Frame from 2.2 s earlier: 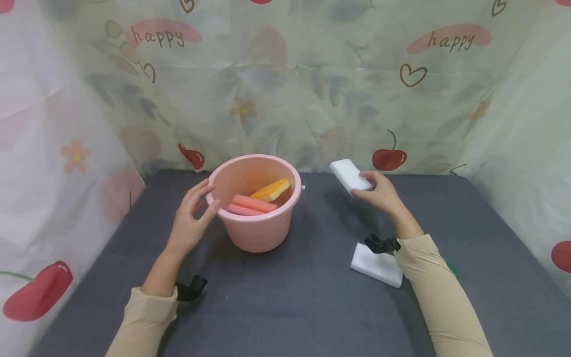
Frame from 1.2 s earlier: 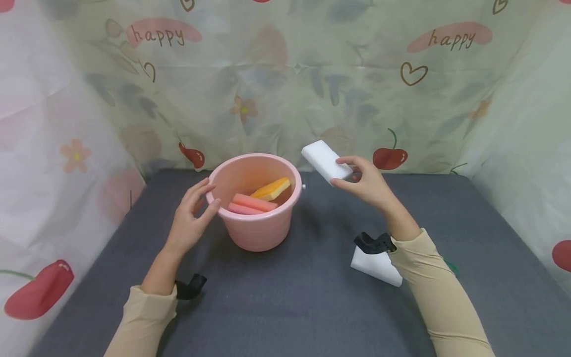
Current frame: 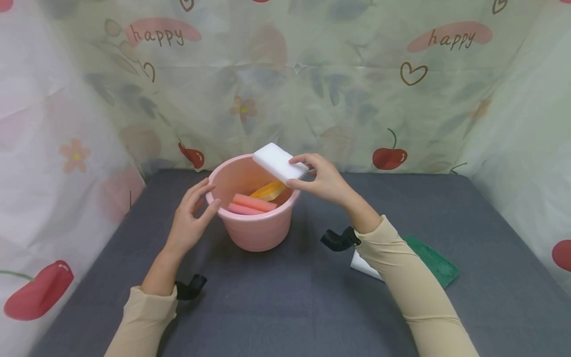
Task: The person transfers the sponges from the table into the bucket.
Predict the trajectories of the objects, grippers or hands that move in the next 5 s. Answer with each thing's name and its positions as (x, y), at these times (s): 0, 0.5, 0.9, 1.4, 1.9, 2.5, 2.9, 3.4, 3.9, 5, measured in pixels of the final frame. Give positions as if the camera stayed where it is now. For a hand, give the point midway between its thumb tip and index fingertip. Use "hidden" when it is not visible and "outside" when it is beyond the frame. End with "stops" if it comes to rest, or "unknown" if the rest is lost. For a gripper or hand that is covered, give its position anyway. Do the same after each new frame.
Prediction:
white rectangular sponge: (279, 164) (266, 167) (263, 170) (264, 181) (263, 186) (268, 183) stops
white rectangular sponge: (364, 266) (364, 266) (364, 266) (364, 266) (364, 266) (364, 266) (364, 266) (364, 266) (364, 266) (375, 261)
right hand: (290, 173) (277, 175) (275, 177) (271, 181) (271, 186) (278, 173) (317, 172) (349, 200) (354, 234) (353, 246)

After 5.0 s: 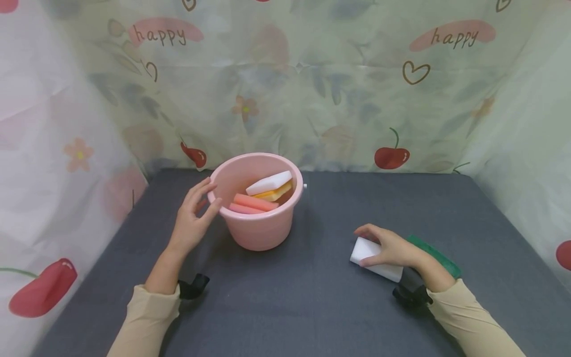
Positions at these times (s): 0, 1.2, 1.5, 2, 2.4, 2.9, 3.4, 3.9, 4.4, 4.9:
white rectangular sponge: (376, 260) (363, 222) (359, 212) (357, 203) (357, 203) (355, 197) (343, 187) (316, 170) (291, 162) (277, 158)
right hand: (355, 246) (348, 210) (346, 200) (343, 193) (344, 192) (342, 187) (330, 177) (305, 162) (281, 153) (267, 149)

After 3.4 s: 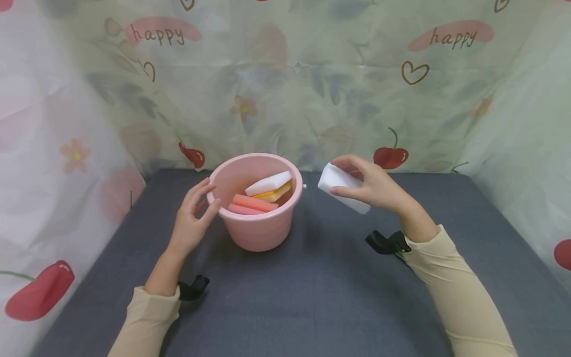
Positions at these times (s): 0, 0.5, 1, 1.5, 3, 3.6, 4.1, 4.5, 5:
white rectangular sponge: (344, 187) (317, 170) (291, 163) (277, 158) (256, 179) stops
right hand: (330, 177) (305, 162) (281, 153) (266, 149) (243, 166) (247, 160) (295, 167) (333, 190) (388, 217)

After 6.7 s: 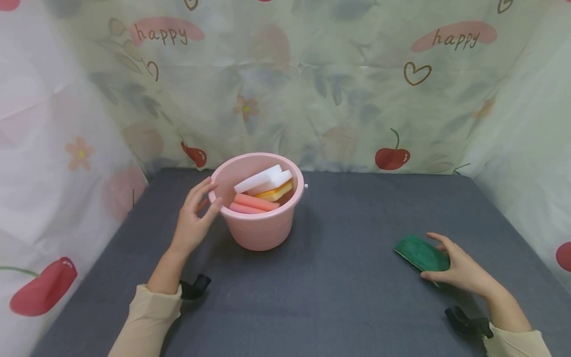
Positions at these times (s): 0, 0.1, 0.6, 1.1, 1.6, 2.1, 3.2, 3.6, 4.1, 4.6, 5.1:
green scouring sponge: (423, 257) (421, 255) (414, 239) (402, 229) (388, 215) (372, 200) (314, 172) (283, 172) (259, 177) (250, 184) (248, 191)
right hand: (417, 250) (416, 248) (411, 234) (401, 225) (386, 212) (370, 199) (320, 174) (290, 173) (265, 177) (254, 181) (249, 189)

